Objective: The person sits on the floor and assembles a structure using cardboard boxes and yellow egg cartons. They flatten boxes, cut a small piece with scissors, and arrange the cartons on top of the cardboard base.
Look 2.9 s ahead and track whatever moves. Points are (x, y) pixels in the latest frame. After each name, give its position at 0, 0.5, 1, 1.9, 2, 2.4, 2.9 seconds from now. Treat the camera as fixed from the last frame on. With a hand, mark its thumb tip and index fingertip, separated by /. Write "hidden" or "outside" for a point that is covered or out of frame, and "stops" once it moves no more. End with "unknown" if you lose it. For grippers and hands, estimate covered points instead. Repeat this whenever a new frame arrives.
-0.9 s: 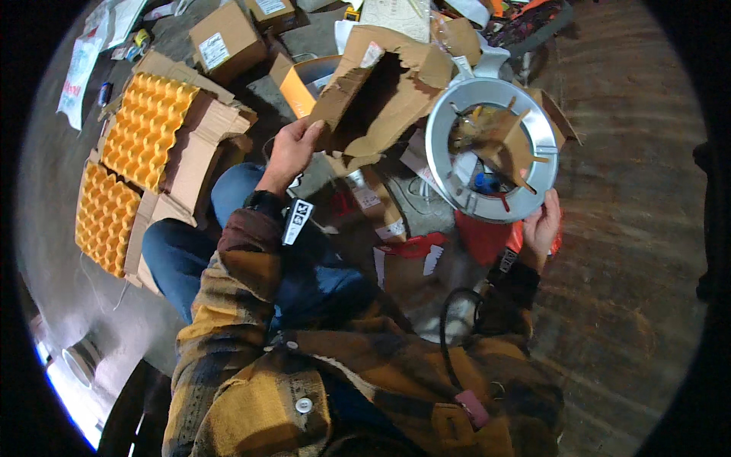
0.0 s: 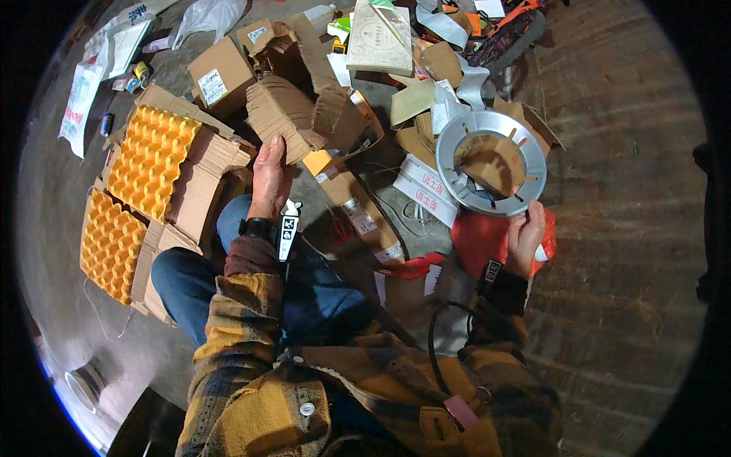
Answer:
torn brown cardboard box: (303, 101) (205, 78) (79, 228) (82, 290) (82, 289) (84, 281) (156, 113)
silver metal stove ring: (491, 162) (468, 159) (444, 139) (430, 156) stops
left hand: (276, 137)/(288, 130) (147, 173)/(156, 152) (88, 308)/(83, 291) (98, 360)/(91, 339) (99, 360)/(93, 339) (99, 352)/(93, 332) (113, 227)/(121, 202)
right hand: (533, 202)/(528, 198) (518, 199)/(505, 189) (447, 198)/(451, 195) (428, 202)/(432, 198) (428, 202)/(431, 198) (421, 205)/(423, 200) (419, 202)/(423, 199)

